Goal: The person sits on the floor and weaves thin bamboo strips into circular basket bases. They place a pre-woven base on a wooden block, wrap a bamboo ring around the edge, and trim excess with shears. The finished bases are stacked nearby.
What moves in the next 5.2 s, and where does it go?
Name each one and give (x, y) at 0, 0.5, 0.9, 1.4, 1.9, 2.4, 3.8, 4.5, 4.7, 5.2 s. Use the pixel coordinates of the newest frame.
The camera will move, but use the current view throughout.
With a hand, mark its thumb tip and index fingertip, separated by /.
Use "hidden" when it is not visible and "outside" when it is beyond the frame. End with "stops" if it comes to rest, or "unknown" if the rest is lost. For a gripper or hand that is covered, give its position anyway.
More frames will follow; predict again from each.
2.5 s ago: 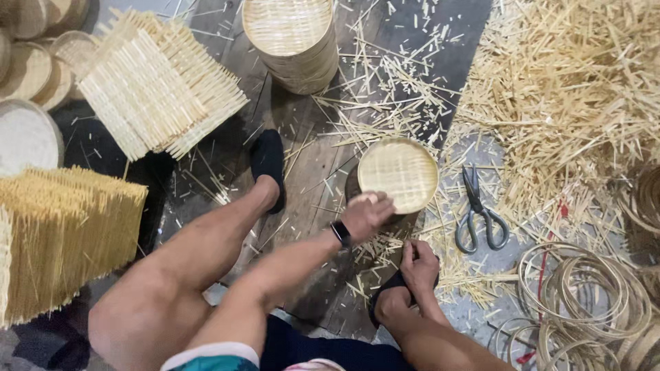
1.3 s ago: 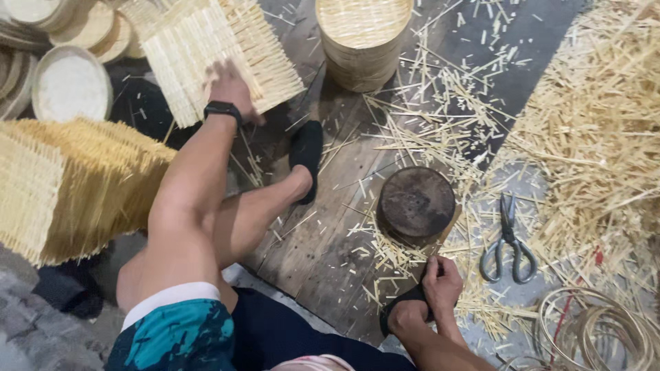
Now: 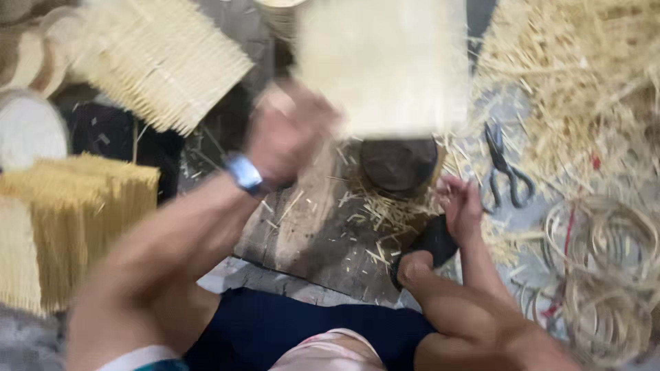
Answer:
woven bamboo mat: (382, 62) (412, 153) (415, 150) (438, 177) stops
thin bamboo ring: hidden hidden hidden hidden hidden outside (532, 327) (484, 216) (485, 215) (456, 179)
left hand: (307, 119)/(307, 118) (368, 163)/(353, 143) (364, 152)/(356, 145) (353, 144)/(338, 128) (400, 137)/(389, 118) (523, 201)/(521, 186) (516, 183)/(495, 234) (460, 132)/(461, 156) (458, 132)/(452, 157) (418, 126)/(421, 138)
right hand: (470, 182)/(446, 182) (433, 172)/(438, 174) (434, 170)/(440, 169) (643, 270)/outside outside outside (515, 255)/(521, 246) (599, 179)/(569, 207) (588, 175)/(567, 216) (516, 180)/(512, 179)

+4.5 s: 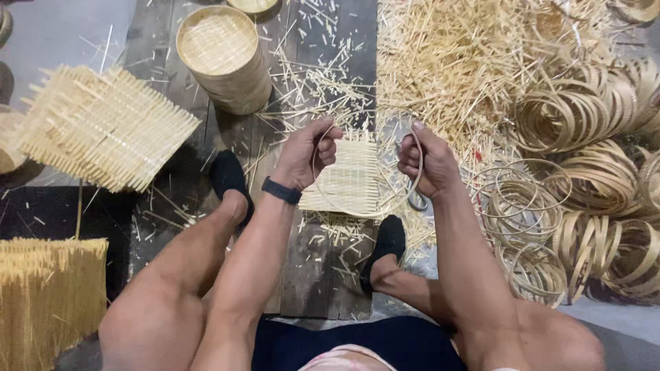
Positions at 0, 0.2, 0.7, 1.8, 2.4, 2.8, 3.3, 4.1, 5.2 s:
woven bamboo mat: (342, 175) (342, 175) (342, 175) (342, 175) (342, 175) (331, 162) (339, 154) (334, 157) hidden
thin bamboo ring: (366, 173) (367, 172) (348, 163) (331, 174) (333, 175) (333, 173) (339, 168) (331, 170) hidden
left hand: (326, 118)/(334, 134) (326, 119)/(329, 138) (305, 130)/(311, 139) (300, 177)/(295, 173) (301, 167)/(295, 171) (306, 155)/(303, 151) (329, 139)/(328, 140) (319, 144)/(310, 140) (326, 196)/(340, 182)
right hand: (420, 122)/(412, 146) (414, 123)/(415, 153) (388, 150)/(387, 152) (363, 167)/(367, 165) (362, 170)/(364, 170) (334, 187)/(341, 162) (321, 206)/(321, 180) (326, 127)/(326, 139) (396, 178)/(398, 171)

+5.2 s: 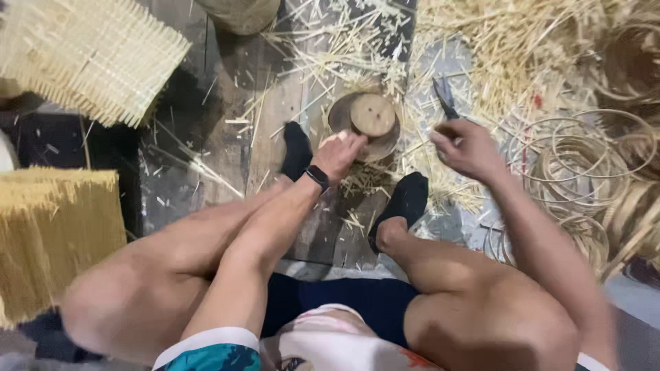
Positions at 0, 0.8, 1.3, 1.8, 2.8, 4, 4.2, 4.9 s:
dark round wooden block: (366, 124) (354, 121) (351, 121) (353, 126) (352, 129) (352, 131) (350, 131) (356, 127)
metal shears: (451, 113) (451, 113) (438, 139) (399, 127) (409, 135) (402, 131) (398, 135) (394, 130)
left hand: (345, 148)/(363, 132) (313, 115)/(305, 104) (356, 154)/(346, 100) (364, 155)/(364, 107) (367, 152)/(352, 106) (355, 161)/(367, 113) (357, 160)/(365, 113) (366, 157)/(363, 109)
right hand: (432, 136)/(438, 125) (343, 142)/(348, 109) (432, 165)/(445, 152) (403, 146)/(424, 140) (415, 146)/(430, 141) (405, 142)/(425, 137) stops

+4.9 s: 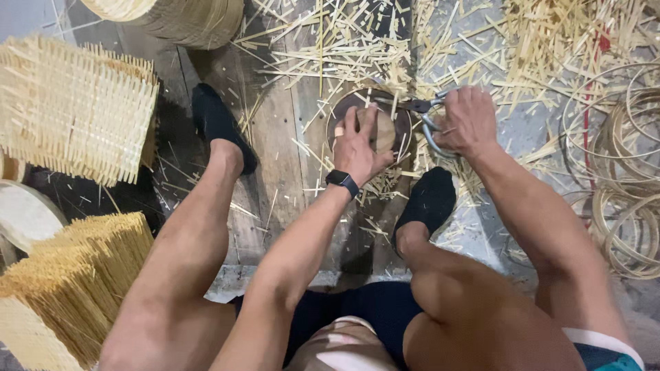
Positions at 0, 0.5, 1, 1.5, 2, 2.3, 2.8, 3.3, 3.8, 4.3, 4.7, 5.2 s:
woven bamboo mat: hidden hidden hidden hidden hidden hidden hidden hidden (338, 129) (341, 92) (116, 9) outside
dark round wooden block: (369, 128) (364, 131) (367, 133) (375, 134) (375, 137) (373, 141) (377, 135) (379, 129) (422, 134) (419, 135) (362, 120) (362, 119)
metal shears: (423, 108) (430, 111) (430, 106) (512, 77) stops
left hand: (387, 159)/(373, 105) (368, 170)/(385, 123) (364, 168)/(393, 127) (382, 99)/(381, 90) (356, 102)/(353, 105) (342, 127)/(336, 125) (356, 163)/(360, 165) (354, 148)/(350, 143) (312, 102)/(316, 99) (345, 141)/(359, 124) (154, 20)/(159, 12) (146, 51)/(120, 24)
right hand: (441, 121)/(461, 109) (441, 124)/(463, 115) (444, 115)/(458, 114) (430, 128)/(435, 120) (413, 142)/(415, 142) (414, 149)/(415, 149) (410, 155)/(408, 162) (401, 149)/(419, 119) (458, 139)/(441, 122) (444, 142)/(436, 131) (409, 136)/(398, 150) (407, 138)/(401, 148)

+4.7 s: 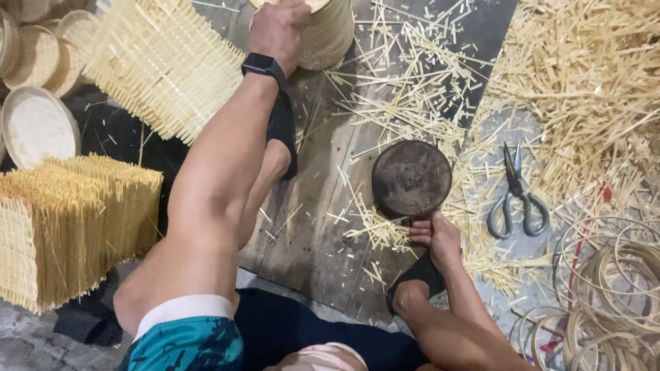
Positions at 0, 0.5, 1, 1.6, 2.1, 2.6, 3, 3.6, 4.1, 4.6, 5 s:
woven bamboo mat: (299, 3) (379, 36) stops
woven bamboo mat: (165, 67) (165, 67) (169, 61) (425, 181) (436, 177) (467, 205) stops
thin bamboo ring: hidden hidden hidden hidden hidden outside outside outside outside outside (547, 258)
left hand: (303, 23)/(311, 19) (272, 39)/(269, 9) (192, 90)/(189, 88) (396, 214)/(402, 209) (384, 166)/(376, 157) (376, 161)/(363, 144) (453, 205)/(455, 187) (593, 297)/(602, 289) (553, 251)/(562, 306) (529, 225)/(521, 272) (489, 152)/(480, 186)
right hand: (439, 211)/(422, 218) (440, 212)/(428, 218) (435, 216)/(422, 223) (453, 194)/(458, 192) (459, 193)/(474, 190) outside outside outside (536, 321)/(555, 321) (510, 293)/(543, 288) outside

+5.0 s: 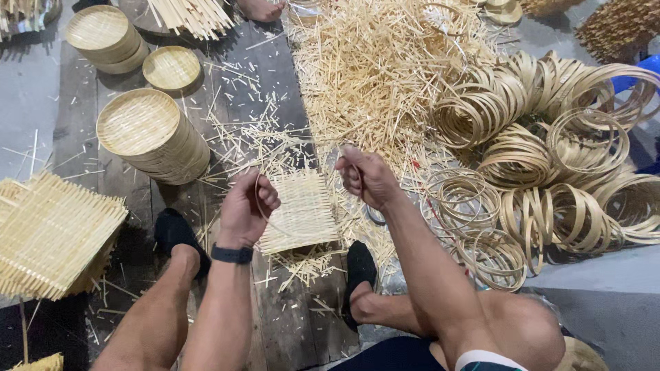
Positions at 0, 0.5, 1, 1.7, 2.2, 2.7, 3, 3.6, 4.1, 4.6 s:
thin bamboo ring: (309, 196) (301, 207) (297, 217) (286, 242) (285, 237) (286, 235) (285, 237) (287, 236) (287, 240) (296, 229)
left hand: (251, 169)/(259, 185) (252, 172)/(254, 189) (255, 210)/(256, 214) (253, 249)/(247, 248) (251, 244)/(249, 246) (255, 239)/(249, 242) (255, 242)/(249, 243) (257, 244)/(250, 246) (255, 248)/(250, 248) (282, 206)/(281, 203)
right hand: (349, 148)/(341, 168) (330, 160)/(331, 187) (327, 202)/(328, 202) (316, 228)/(317, 226) (312, 223)/(314, 220) (312, 220)/(315, 218) (313, 222)/(315, 221) (315, 224)/(317, 222) (313, 227)/(315, 224) (286, 262)/(278, 236)

